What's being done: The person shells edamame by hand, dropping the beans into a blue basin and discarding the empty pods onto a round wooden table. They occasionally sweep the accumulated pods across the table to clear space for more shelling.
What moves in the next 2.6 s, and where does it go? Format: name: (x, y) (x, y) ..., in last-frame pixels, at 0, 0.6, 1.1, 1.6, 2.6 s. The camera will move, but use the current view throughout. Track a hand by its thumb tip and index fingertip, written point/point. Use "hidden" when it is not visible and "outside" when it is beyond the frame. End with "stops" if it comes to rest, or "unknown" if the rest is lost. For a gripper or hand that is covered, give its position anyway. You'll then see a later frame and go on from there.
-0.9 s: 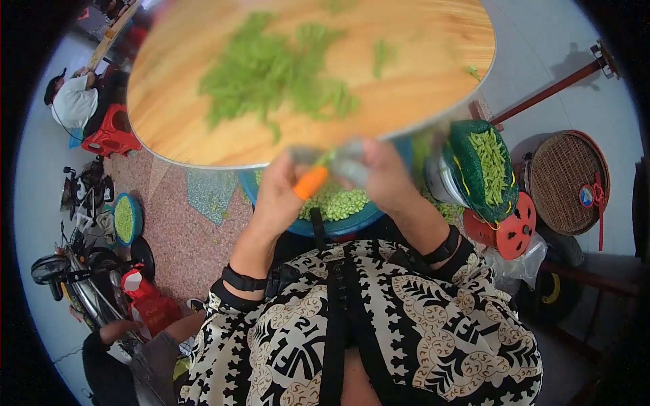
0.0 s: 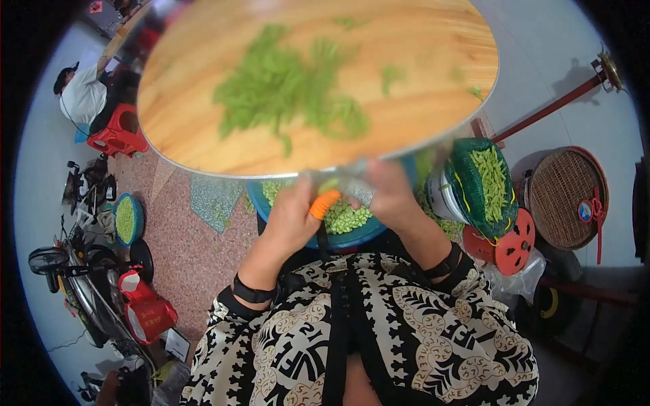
green edamame pod: (329, 185) (329, 182) (326, 198) hidden hidden
green edamame pod: hidden hidden hidden (311, 174) (321, 190)
left hand: (335, 190)/(323, 187) (331, 183)/(325, 186) (322, 183)/(320, 193) (299, 168)/(311, 172) (330, 194)/(329, 182)
right hand: (338, 186)/(337, 183) (338, 189)/(336, 186) (340, 196)/(340, 196) (399, 182)/(403, 171) (341, 194)/(340, 188)

